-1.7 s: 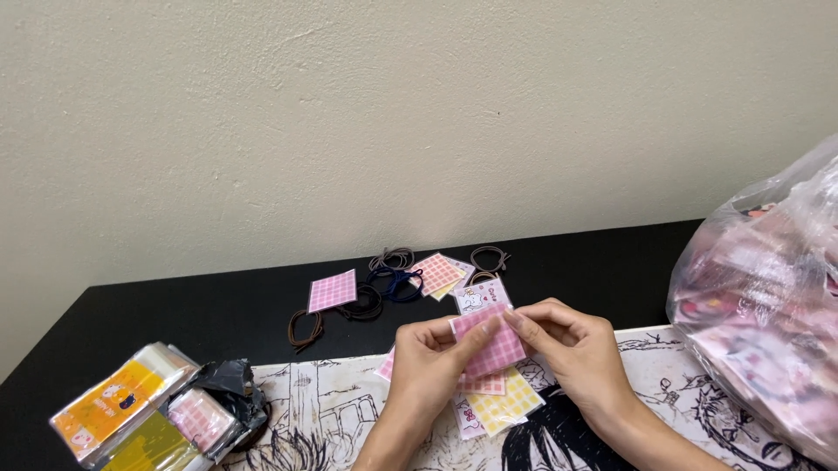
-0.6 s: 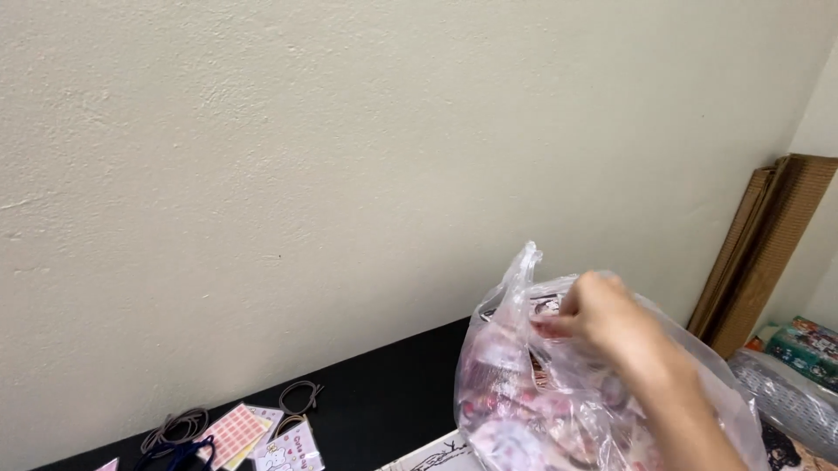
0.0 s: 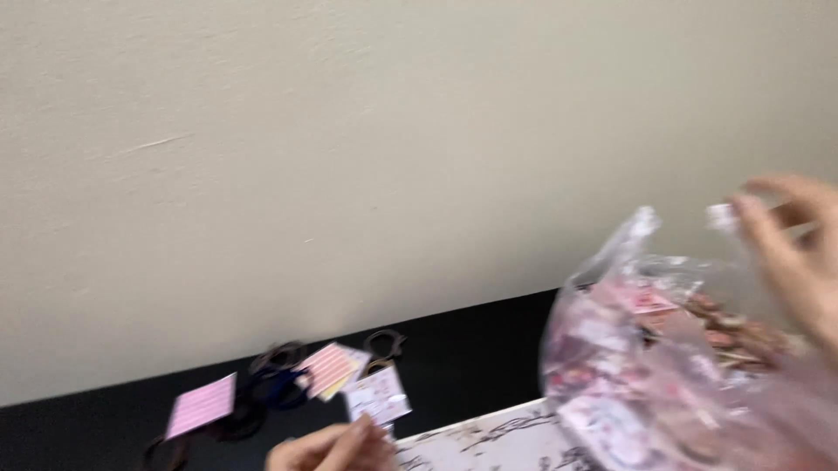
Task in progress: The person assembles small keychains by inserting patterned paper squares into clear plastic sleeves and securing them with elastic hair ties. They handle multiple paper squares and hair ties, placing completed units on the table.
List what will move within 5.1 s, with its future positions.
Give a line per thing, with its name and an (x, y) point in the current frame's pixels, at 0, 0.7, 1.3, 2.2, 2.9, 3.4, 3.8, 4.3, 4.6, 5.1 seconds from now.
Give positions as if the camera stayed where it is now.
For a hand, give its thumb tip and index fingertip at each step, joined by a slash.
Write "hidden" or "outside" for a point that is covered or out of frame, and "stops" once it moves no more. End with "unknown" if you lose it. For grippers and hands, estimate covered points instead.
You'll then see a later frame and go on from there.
salmon checked sleeve: hidden (348, 448) (334, 438) (364, 440) (360, 442) (377, 446) (384, 450) (383, 434) (332, 445) (334, 447)
left hand: (374, 418)/(388, 436) (304, 406)/(328, 427) (353, 428)/(366, 428) (368, 457)/(387, 423) (369, 439)/(386, 436) (376, 455)/(391, 433) (372, 461)/(394, 437) (380, 457)/(395, 459) (357, 439)/(370, 419) (371, 443)/(369, 424)
right hand: (735, 201)/(741, 188) outside/(351, 453) (370, 465)/(350, 438) (390, 441)/(379, 410) (384, 448)/(369, 418) (393, 434)/(388, 416) (401, 420)/(392, 408) (421, 398)/(412, 384) (395, 433)/(380, 413) (393, 358)/(383, 347)

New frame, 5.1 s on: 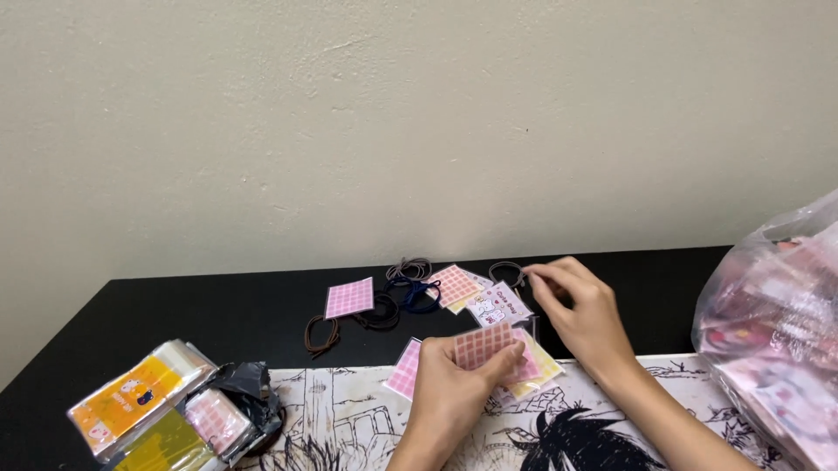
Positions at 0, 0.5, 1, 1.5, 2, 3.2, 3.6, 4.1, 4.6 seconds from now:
grey hair ties: (508, 273) (533, 282) (564, 323) (522, 374) (520, 370) (537, 354) (525, 358) (527, 359) (528, 348)
right hand: (533, 282)/(521, 271) (527, 284)/(536, 269) (582, 325)/(581, 314) (524, 364)/(521, 342) (526, 357)/(526, 346) (532, 349)/(529, 331) (528, 350)/(520, 345) (530, 352)/(522, 340) (557, 318)/(514, 310)

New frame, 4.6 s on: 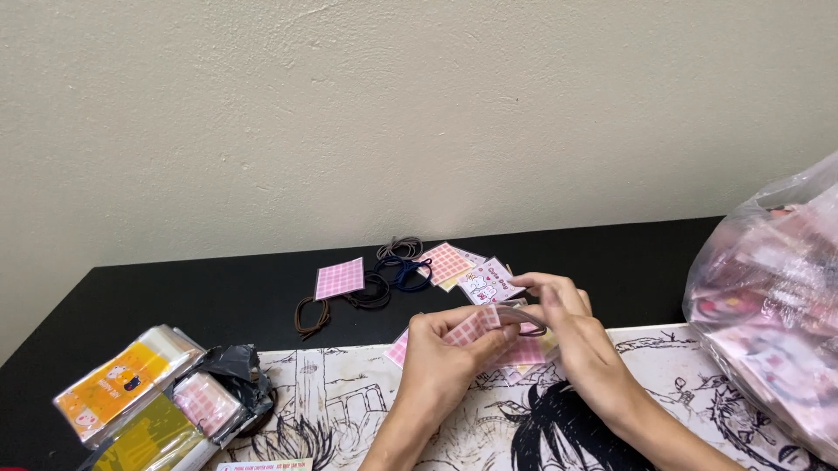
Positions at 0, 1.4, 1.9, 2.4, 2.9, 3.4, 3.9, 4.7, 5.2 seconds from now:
salmon checked sleeve: (474, 328) (497, 319) (506, 309) (496, 304) (506, 311) (501, 324) (496, 310) stops
left hand: (517, 332)/(516, 318) (512, 324)/(510, 304) (503, 314)/(507, 304) (493, 308)/(493, 295) (502, 320)/(501, 302) (519, 332)/(517, 324) (500, 315)/(503, 304) (507, 319)/(510, 304) (496, 302)/(508, 302)
right hand: (549, 290)/(506, 284) (531, 315)/(510, 307) (529, 316)/(505, 303) (521, 322)/(500, 314) (509, 347)/(492, 329) (527, 323)/(535, 260) (539, 301)/(536, 285) (538, 301)/(530, 297) (534, 304)/(529, 299)

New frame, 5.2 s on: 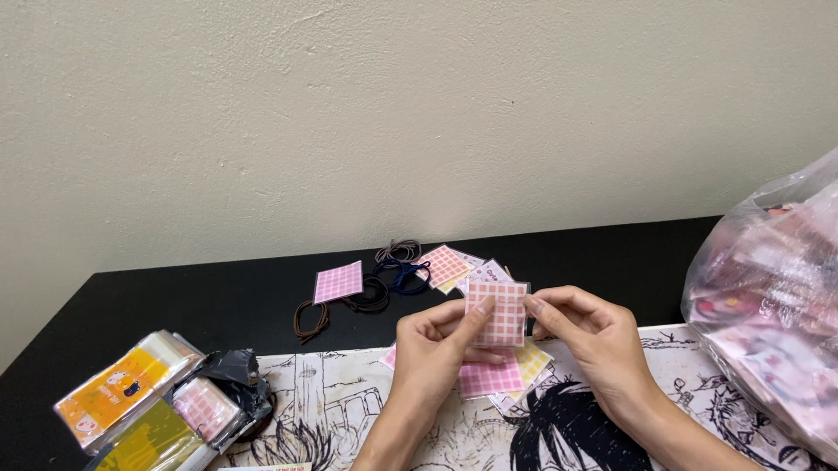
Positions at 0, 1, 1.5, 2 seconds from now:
salmon checked sleeve: (496, 314) (485, 332) (490, 327) (513, 322)
left hand: (492, 304)/(505, 304) (506, 315)/(509, 307) (488, 304)/(500, 302) (485, 308)/(500, 306)
right hand: (531, 305)/(526, 300) (521, 324)/(508, 320) (523, 319)/(513, 317) (540, 305)/(526, 298)

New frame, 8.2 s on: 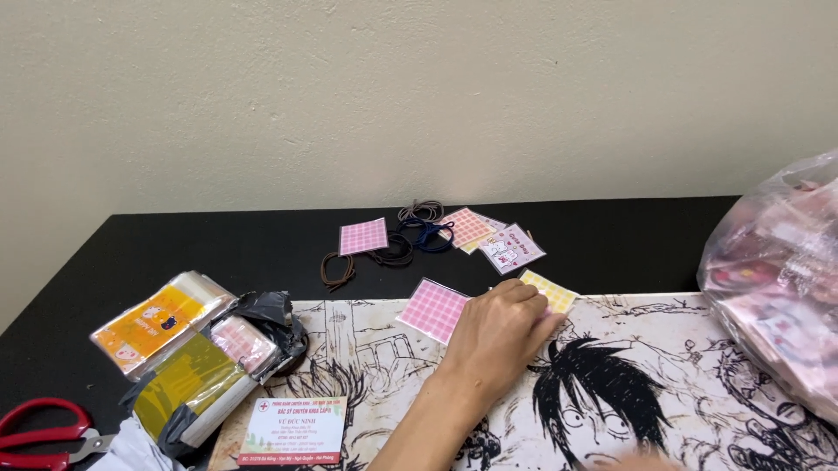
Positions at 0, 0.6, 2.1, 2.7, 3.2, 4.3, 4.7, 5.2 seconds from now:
pink checked sleeve: hidden (518, 278) (520, 289) (543, 299) (501, 282) (464, 282) (435, 246) (336, 211)
salmon checked sleeve: (465, 226) (465, 226) (465, 226) (465, 226) (465, 226) (465, 226) (494, 242) (512, 243)
yellow checked sleeve: (549, 294) (549, 294) (549, 294) (549, 294) (549, 294) (532, 293) stops
left hand: (562, 318)/(536, 329) (525, 254)/(539, 260) (541, 276)/(542, 271) (558, 301)/(565, 315) (508, 270)/(505, 249) (465, 256)/(452, 242) (428, 219)/(414, 210) (338, 182)/(309, 179)
right hand: (572, 465)/(570, 436) (519, 292)/(520, 251) (539, 273)/(528, 265) (565, 256)/(557, 257) (564, 235)/(539, 241) (506, 277)/(477, 268) (503, 255)/(497, 250) (439, 259)/(432, 233)

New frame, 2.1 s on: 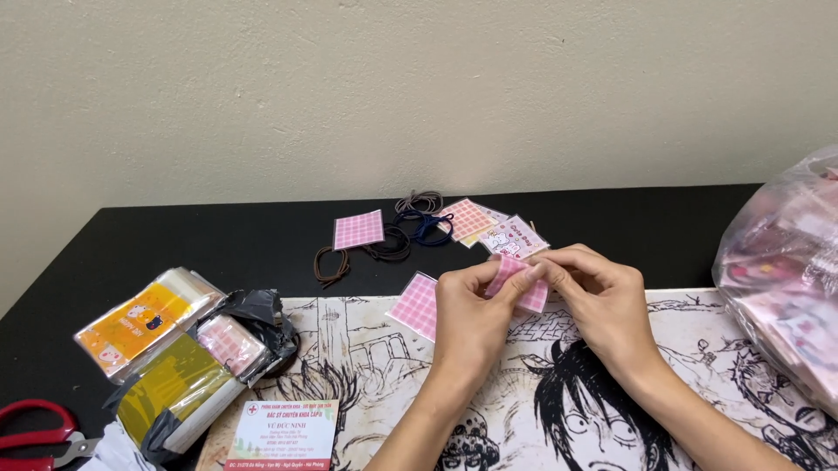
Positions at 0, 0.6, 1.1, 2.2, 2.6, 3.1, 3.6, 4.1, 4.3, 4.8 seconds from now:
pink checked sleeve: (520, 284) (544, 294) (499, 276) (460, 276) (429, 238) (322, 201) (418, 236) (484, 280) (494, 279) (520, 295)
navy hair ties: (427, 228) (427, 228) (427, 228) (427, 228) (423, 227) (418, 227) (486, 245) (545, 249) (555, 238) (514, 248)
salmon checked sleeve: (463, 218) (463, 218) (463, 218) (463, 218) (492, 233) (513, 234) stops
left hand: (542, 270)/(543, 264) (560, 297)/(567, 311) (507, 263)/(504, 240) (462, 249)/(448, 233) (421, 210)/(406, 200) (323, 170)/(293, 167) (424, 212)/(404, 201) (484, 241)/(487, 237) (498, 259)/(492, 240) (534, 275)/(535, 249)
right hand: (540, 266)/(529, 258) (569, 248)/(560, 249) (567, 226)/(541, 232) (507, 270)/(475, 260) (503, 247)/(497, 241) (435, 251)/(428, 223) (512, 238)/(504, 243) (581, 217)/(564, 237) (555, 259)/(562, 221) (529, 274)/(522, 243)

